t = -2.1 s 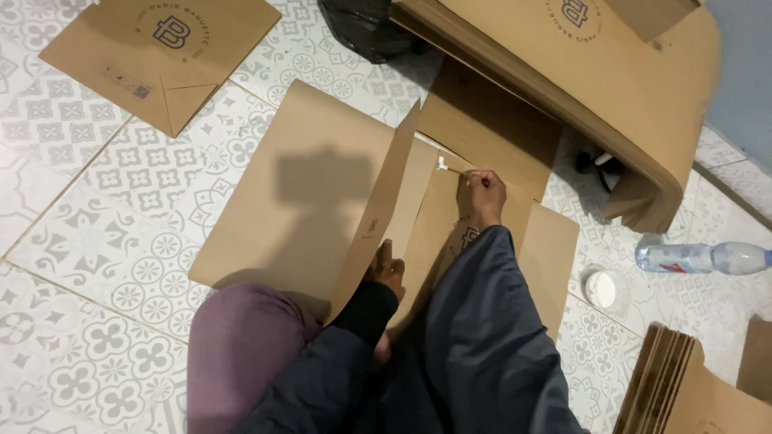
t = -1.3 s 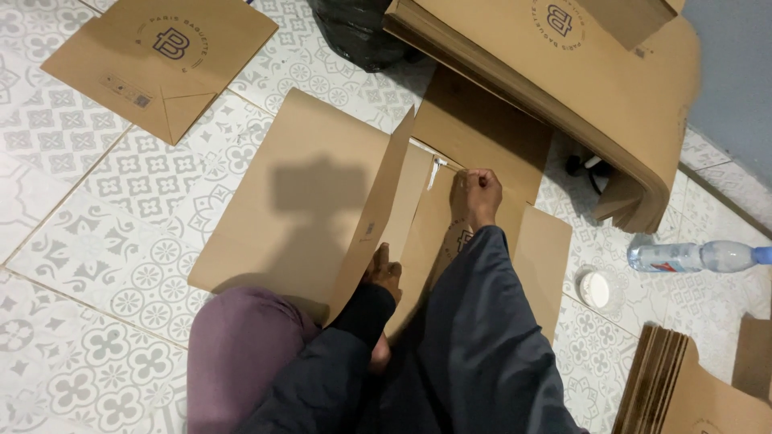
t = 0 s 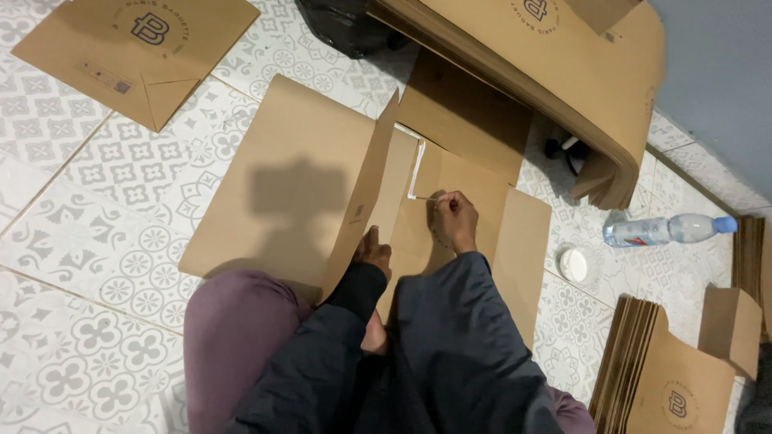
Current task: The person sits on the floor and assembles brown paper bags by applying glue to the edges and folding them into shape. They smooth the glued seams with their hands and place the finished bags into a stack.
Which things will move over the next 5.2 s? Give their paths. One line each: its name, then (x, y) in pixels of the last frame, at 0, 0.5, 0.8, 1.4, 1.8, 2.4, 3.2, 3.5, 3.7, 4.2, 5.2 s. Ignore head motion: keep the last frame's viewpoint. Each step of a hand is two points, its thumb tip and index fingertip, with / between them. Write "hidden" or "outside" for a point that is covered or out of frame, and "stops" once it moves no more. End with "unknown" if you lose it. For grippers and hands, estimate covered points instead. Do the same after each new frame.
thin glue brush: (425, 198) (431, 170) (425, 180) (414, 225) (417, 216) (425, 199) (414, 248) (421, 218) (418, 226) (413, 257) (409, 270)
brown paper bag with logo: (416, 217) (415, 217) (413, 219) (426, 209) (425, 207) (425, 210) (433, 202) (435, 199) stops
left hand: (388, 270)/(384, 250) (389, 269)/(383, 247) (391, 267)/(386, 245) (389, 262)/(381, 250) (388, 261)/(379, 249) (389, 261)/(379, 252) (387, 231)/(379, 221) (384, 231)/(377, 216) (387, 229)/(378, 213) (384, 235)/(381, 217) (382, 235)/(389, 232)
right hand: (445, 201)/(441, 202) (453, 175)/(448, 174) (446, 181)/(444, 181) (431, 230)/(431, 229) (434, 220)/(433, 218) (439, 206)/(436, 204) (428, 257)/(429, 257) (435, 226)/(437, 226) (430, 236)/(431, 235) (427, 264)/(429, 263) (426, 279)/(426, 278)

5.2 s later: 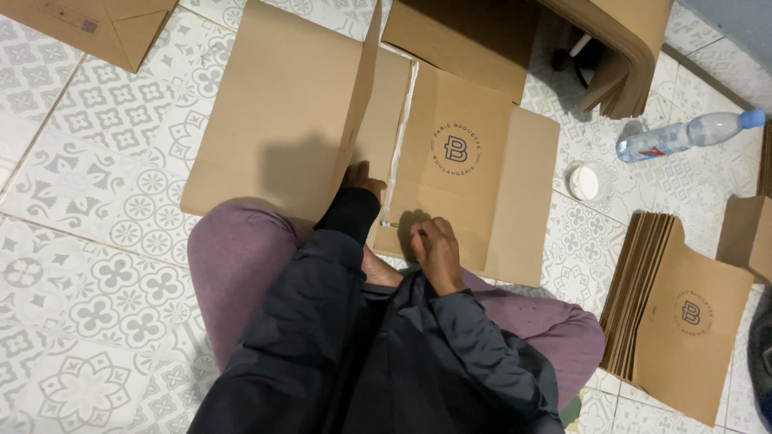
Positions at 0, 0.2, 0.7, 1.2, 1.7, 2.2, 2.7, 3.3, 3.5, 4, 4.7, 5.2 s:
thin glue brush: (397, 225) (398, 210) (393, 229) (394, 219) (393, 236) (396, 228) (393, 239) (401, 194) (399, 214) (527, 186) (586, 193) (587, 170)
left hand: (373, 192)/(381, 189) (372, 193)/(379, 189) (385, 183)/(371, 162) (390, 188)/(379, 167) (389, 177)/(367, 157) (391, 177)/(373, 154) (388, 176)/(367, 156) (384, 175)/(364, 156) (373, 185)/(374, 177) (391, 162)/(413, 145) (336, 142)/(332, 130) (357, 143)/(350, 126)
right hand: (414, 234)/(415, 233) (418, 222)/(418, 222) (410, 245)/(409, 240) (415, 239)/(414, 234) (413, 253)/(410, 251) (419, 241)/(415, 240) (416, 250)/(412, 249) (421, 207)/(420, 205) (420, 225)/(417, 224) (528, 206)/(527, 201) (600, 200)/(597, 200) (436, 205)/(435, 189)

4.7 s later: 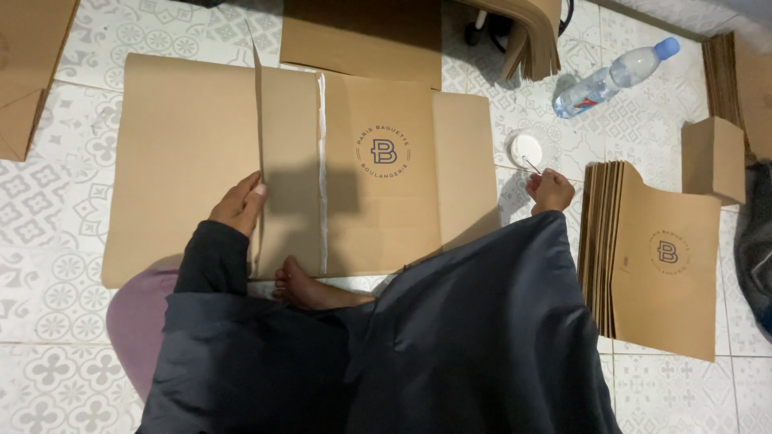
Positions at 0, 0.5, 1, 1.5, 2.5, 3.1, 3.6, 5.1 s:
thin glue brush: (532, 166) (511, 156) stops
brown paper bag with logo: (352, 172) (353, 160) (348, 155) (345, 154) (349, 165) (354, 171) stops
left hand: (260, 186)/(258, 172) (293, 176)/(283, 159) (302, 211)/(294, 174) (300, 219)/(291, 164) (287, 151)/(271, 126) (286, 114)/(273, 88) (285, 117)/(274, 91) (296, 121)/(284, 91)
right hand: (550, 169)/(548, 169) (379, 220)/(375, 205) (324, 233)/(322, 205) (316, 247)/(302, 217) (297, 124)/(308, 95) (295, 123)/(304, 95) (298, 123)/(306, 97) (304, 118)/(311, 92)

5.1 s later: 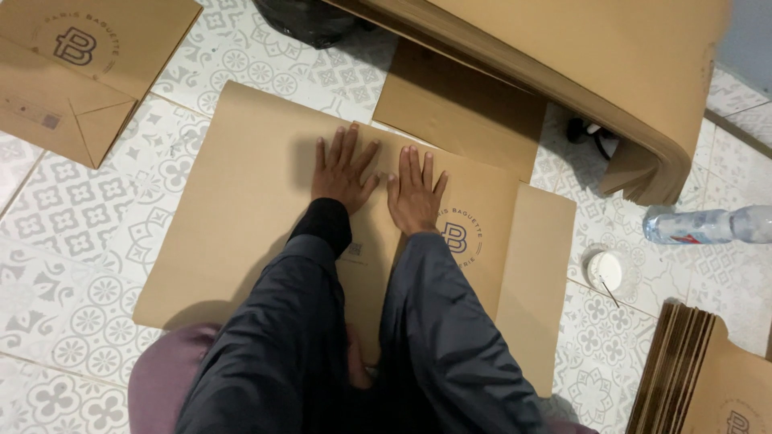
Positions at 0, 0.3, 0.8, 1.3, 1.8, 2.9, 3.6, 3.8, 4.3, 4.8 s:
brown paper bag with logo: (425, 244) (423, 243) (423, 241) (419, 246) (416, 242) (422, 233) (419, 219) stops
left hand: (381, 175)/(377, 142) (381, 176)/(378, 143) (381, 175)/(377, 142) (379, 175)/(371, 140) (368, 241)/(348, 201) (362, 266)/(350, 218) (339, 303)/(347, 232) (335, 298)/(348, 232) stops
right hand: (391, 175)/(405, 150) (393, 171)/(406, 146) (393, 167)/(405, 143) (370, 249)/(386, 218) (373, 237)/(385, 209) (366, 299)/(380, 265) (378, 259)/(389, 229) (376, 278)/(384, 257) (373, 286)/(382, 254) (375, 250)/(385, 215)

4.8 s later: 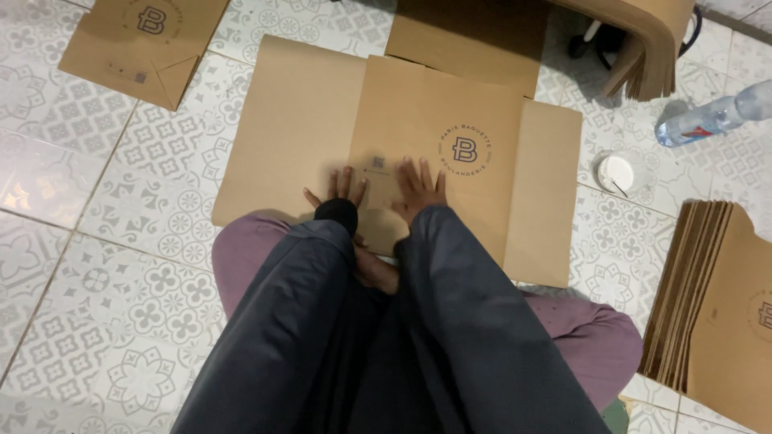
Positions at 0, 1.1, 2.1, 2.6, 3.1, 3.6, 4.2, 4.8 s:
brown paper bag with logo: (434, 163) (458, 201) (465, 194) (467, 189) (463, 187) (469, 198) (470, 192) (484, 180)
left hand: (360, 242)/(363, 182) (355, 201)/(330, 175) (394, 216)/(403, 189) (394, 243)/(405, 211) (389, 245)/(404, 222) (403, 269)/(407, 252) (355, 205)/(338, 189) (349, 195)/(343, 181)
right hand: (391, 200)/(397, 166) (492, 263)/(502, 257) (502, 258)/(511, 256) (500, 260)/(512, 256) (502, 259)/(513, 255) (502, 259)/(514, 255) (504, 255)/(510, 250) (508, 248)/(511, 244)

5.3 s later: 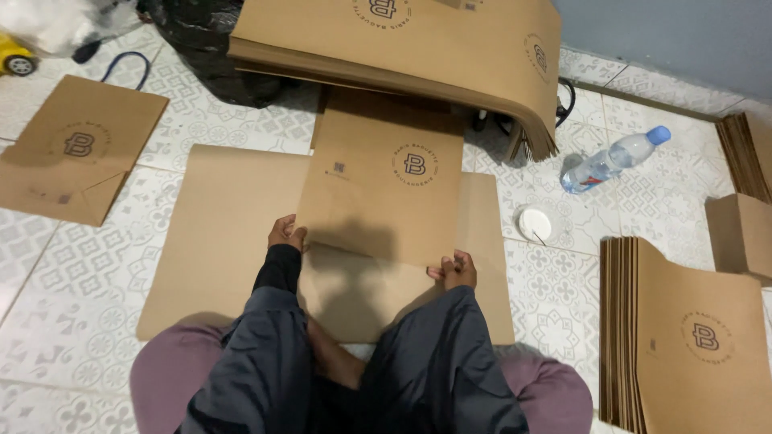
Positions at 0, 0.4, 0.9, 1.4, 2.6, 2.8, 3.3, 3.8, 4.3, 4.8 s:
brown paper bag with logo: (384, 178) (367, 146) (357, 133) (369, 150) stops
large brown paper sheet: (235, 241) (235, 241) (235, 241) (235, 241) (327, 265) (328, 270) (338, 258) (338, 260) (331, 273) (366, 245)
stack of flat brown paper sheets: (229, 253) (229, 253) (229, 253) (229, 253) (326, 264) (328, 266) (337, 255) stops
left hand: (305, 229)/(297, 217) (299, 196)/(286, 186) (307, 179)/(282, 166) (303, 202)/(280, 175) (187, 247)/(163, 251) (194, 255)/(175, 257) (203, 255)/(180, 249) (310, 276)/(306, 254) outside/(429, 433) (344, 260)/(337, 243)
right hand: (445, 258)/(450, 251) (443, 209)/(454, 197) (441, 193)/(451, 183) (435, 206)/(451, 189) (482, 322)/(499, 306) (485, 326)/(502, 309) (456, 289)/(468, 278) (508, 305)/(518, 296) (499, 302)/(500, 301) (338, 313)/(337, 313)

